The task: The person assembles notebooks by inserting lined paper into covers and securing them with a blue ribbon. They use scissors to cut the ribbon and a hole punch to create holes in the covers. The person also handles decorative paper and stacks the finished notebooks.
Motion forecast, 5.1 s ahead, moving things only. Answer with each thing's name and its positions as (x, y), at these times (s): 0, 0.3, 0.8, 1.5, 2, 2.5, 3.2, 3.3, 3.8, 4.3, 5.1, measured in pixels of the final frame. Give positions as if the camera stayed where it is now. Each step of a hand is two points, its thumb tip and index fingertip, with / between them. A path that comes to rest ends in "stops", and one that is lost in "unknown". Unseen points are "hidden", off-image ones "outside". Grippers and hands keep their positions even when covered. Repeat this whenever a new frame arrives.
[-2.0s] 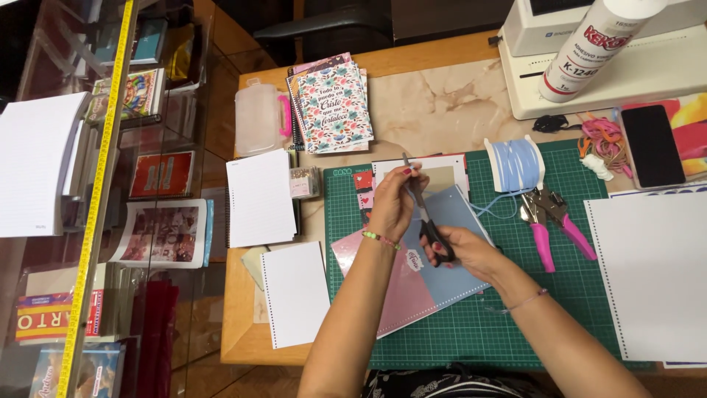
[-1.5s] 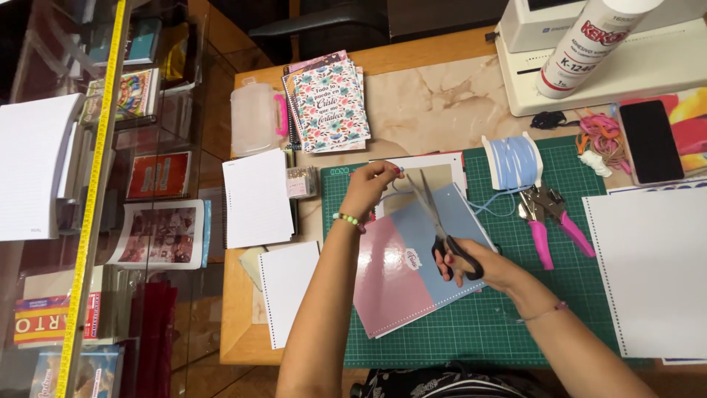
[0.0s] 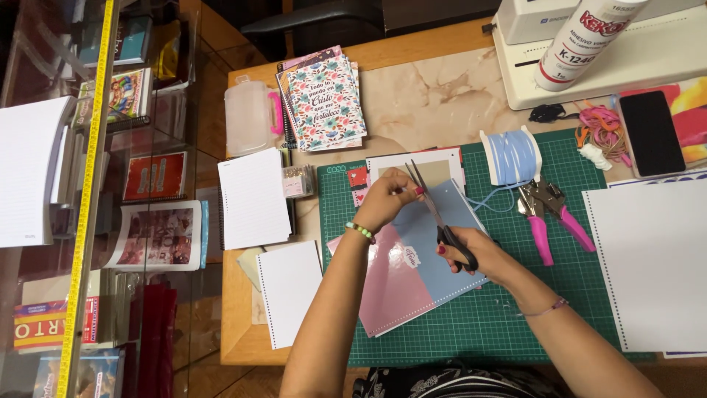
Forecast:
black-handled scissors: (439, 222) (439, 223) (440, 222) (457, 208) (437, 247) stops
spool of blue ribbon: (511, 157) (511, 157) (511, 157) (511, 157) (511, 157) (511, 157) (511, 157) (511, 157) (511, 157) (496, 133) (400, 30)
cut piece of blue ribbon: hidden hidden hidden (402, 191) (396, 184) (424, 189) (448, 221) (450, 223) (467, 246) stops
left hand: (419, 192)/(421, 192) (421, 197)/(424, 199) (424, 201)/(426, 209) (404, 186)/(410, 189) (394, 171)/(399, 178) (422, 181)/(425, 191) (406, 138)/(410, 138) (412, 131)/(416, 131) (453, 108)/(464, 115) (408, 121)/(413, 127) (379, 42)/(380, 23)
right hand: (433, 248)/(444, 254) (434, 250)/(446, 256) (435, 248)/(448, 257) (454, 248)/(450, 234) (471, 259)/(460, 245) (444, 231)/(449, 206) (451, 244)/(441, 243) (439, 248)/(431, 248) (487, 221)/(493, 213) (508, 140)/(527, 114) (442, 148)/(419, 157)

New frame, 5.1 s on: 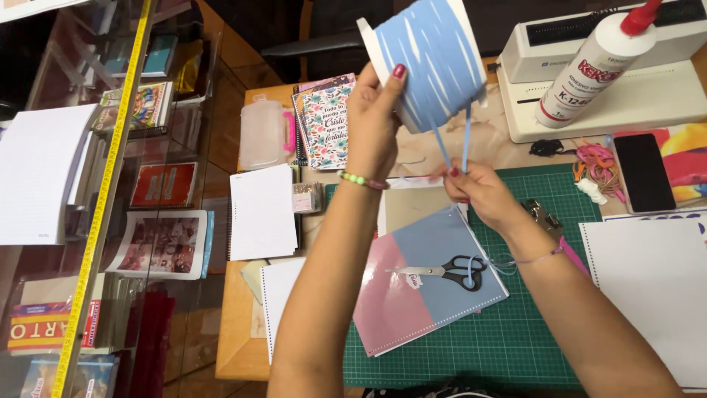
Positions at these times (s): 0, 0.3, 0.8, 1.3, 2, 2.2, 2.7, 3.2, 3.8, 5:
black-handled scissors: (439, 271) (439, 271) (439, 271) (439, 271) (439, 271) (439, 271) (439, 271) (439, 271) (439, 271) (434, 252)
spool of blue ribbon: (425, 63) (439, 172) (425, 132) (426, 182) (396, 167) (405, 187) (427, 202) (503, 172) (563, 166) (560, 170)
left hand: (402, 71)/(402, 55) (427, 154)/(433, 143) (414, 129)/(411, 122) (416, 172)/(420, 163) (384, 160)/(382, 159) (390, 179)/(390, 179) (417, 196)/(414, 188) (454, 200)/(446, 189) (444, 228)/(448, 217) (429, 254)/(431, 247)
right hand: (452, 170)/(429, 177) (454, 177)/(449, 180) (431, 177)/(424, 178) (461, 175)/(445, 175) (403, 203)/(398, 202) (431, 223)/(423, 220) (454, 182)/(441, 191) (506, 179)/(515, 163) (543, 176)/(566, 159) (446, 255)/(440, 247)

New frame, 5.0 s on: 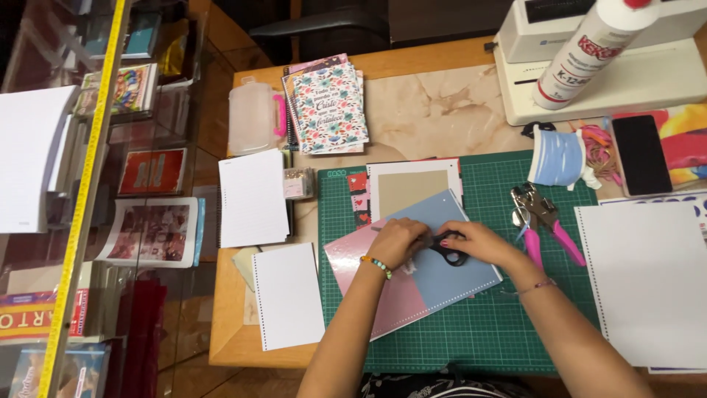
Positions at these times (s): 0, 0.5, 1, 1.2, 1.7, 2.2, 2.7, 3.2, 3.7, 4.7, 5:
black-handled scissors: (429, 241) (362, 241) (299, 228) (304, 228) (291, 230) stops
pink and blue cover with tan inside panel: (409, 265) (409, 265) (409, 265) (409, 265) (406, 264) (413, 260) (422, 212) (449, 161) (497, 255) (518, 257) (496, 245)
cover with girl illustration: hidden hidden hidden hidden hidden hidden hidden hidden (421, 167) (417, 197) (429, 203)
stack of lined paper: hidden hidden hidden hidden hidden hidden (394, 287) (424, 197) (397, 194) (363, 189) (371, 226)
left hand: (424, 243)/(426, 237) (372, 232)/(365, 222) (320, 227)/(316, 216) (321, 234)/(319, 222) (363, 261)/(342, 240) (362, 258)/(343, 241) (369, 227)/(361, 227) (391, 216)/(400, 197) (437, 240)/(453, 225) (388, 213)/(389, 209) (376, 206)/(381, 207)
right hand: (441, 244)/(435, 236) (375, 257)/(373, 243) (361, 261)/(353, 254) (393, 246)/(385, 237) (467, 229)/(474, 214) (449, 221)/(453, 209) (477, 170)/(478, 152) (520, 134)/(469, 141) (495, 181)/(491, 170) (465, 193)/(475, 162) (480, 186)/(486, 174)

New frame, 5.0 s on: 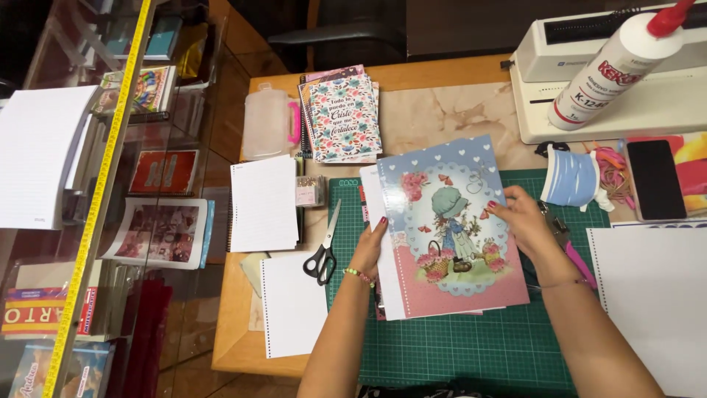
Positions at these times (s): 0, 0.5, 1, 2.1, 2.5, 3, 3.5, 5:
pink and blue cover with tan inside panel: (507, 265) (473, 244) (410, 200) (441, 207) (428, 174) (461, 213) (439, 236) (439, 236)
cover with girl illustration: (453, 227) (547, 212) (512, 222) (436, 285) stops
stack of lined paper: (381, 238) (405, 228) (329, 195) (378, 217) (390, 214) (345, 206) (369, 203) (440, 11)
left hand: (387, 219)/(393, 219) (362, 221)/(369, 221) (288, 198)/(297, 206) (333, 215)/(343, 212) (344, 213)/(354, 208) (305, 206)/(321, 195) (332, 197)/(349, 186) (363, 157)/(378, 160)
right hand: (493, 203)/(499, 192) (538, 202)/(519, 199) (535, 202)/(532, 205) (446, 218)/(437, 203) (485, 201)/(479, 188) (515, 235)/(516, 222) (477, 223)/(475, 220) (473, 101)/(502, 88)

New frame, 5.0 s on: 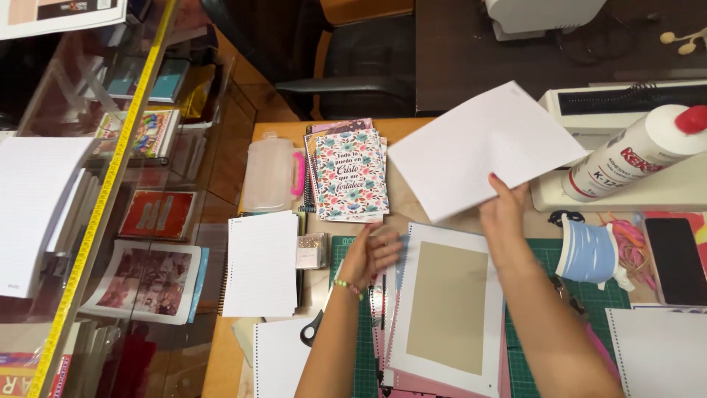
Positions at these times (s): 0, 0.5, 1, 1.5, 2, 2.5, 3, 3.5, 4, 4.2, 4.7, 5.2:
pink and blue cover with tan inside panel: (447, 308) (447, 308) (447, 308) (448, 307) (456, 309) (487, 260) (476, 260) (478, 195) (458, 185) (458, 183) (463, 190) (477, 234)
cover with girl illustration: (436, 386) (436, 386) (436, 386) (436, 386) outside (482, 216) (471, 227) (483, 171) (460, 160) (459, 155) (479, 229) (479, 229)
stack of lined paper: (486, 151) (455, 170) (459, 174) (452, 153) stops
left hand: (370, 223)/(385, 223) (390, 246)/(401, 243) (388, 267)/(394, 263) (425, 317)/(412, 284) (413, 303)/(392, 276) (406, 289)/(412, 279) (395, 265)/(397, 257) (378, 280)/(381, 270) (392, 315)/(392, 296) (393, 316)/(393, 297) (395, 318)/(395, 299) (419, 338)/(394, 293)
right hand: (488, 173)/(518, 161) (450, 193)/(472, 199) (454, 201)/(456, 202) (486, 282)/(519, 259) (497, 272)/(504, 257) (542, 263)/(548, 254) (519, 269)/(521, 261) (495, 219)/(506, 211) (476, 207)/(485, 201) (476, 206)/(485, 200) (497, 218)/(494, 219) (516, 264)/(512, 258)

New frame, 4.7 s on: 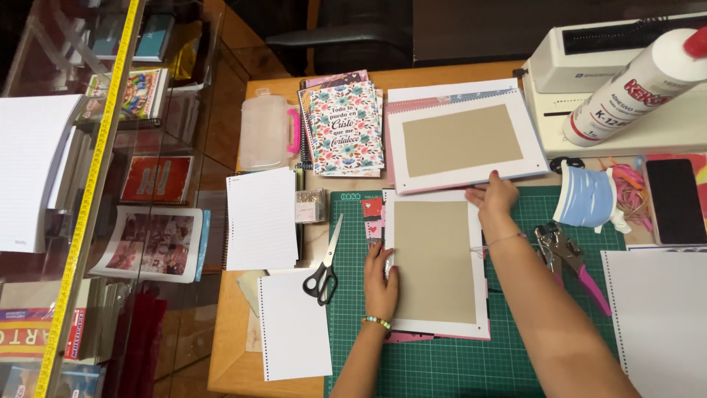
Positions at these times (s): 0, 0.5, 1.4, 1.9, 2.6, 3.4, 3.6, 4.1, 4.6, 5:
pink and blue cover with tan inside panel: (462, 140) (474, 181) (454, 307) (436, 319) (460, 335) (473, 343) (473, 343) (473, 343) (464, 303) (472, 309)
striped heart cover with lettering: (373, 221) (373, 221) (373, 221) (373, 221) (387, 239) (392, 213) (422, 242) (485, 156) (456, 133) (456, 133)
red-edged cover with tan inside panel: (434, 263) (434, 263) (397, 254) (383, 259) (389, 298) hidden hidden hidden hidden hidden
left hand: (394, 270)/(393, 252) (418, 288)/(393, 246) (402, 279)/(388, 254) (387, 268)/(374, 252) (380, 263)/(385, 270) (330, 224)/(328, 214) (369, 230)/(370, 218) (400, 270)/(400, 252) (430, 305)/(420, 266) (456, 370)/(461, 314)
right hand: (497, 171)/(494, 173) (515, 215)/(511, 210) (497, 259)/(503, 252) (472, 262)/(479, 256) (494, 263)/(499, 252) (495, 249)/(506, 238) (480, 247)/(476, 235) (521, 185)/(527, 179) (487, 213)/(492, 199) (480, 220)/(492, 208)

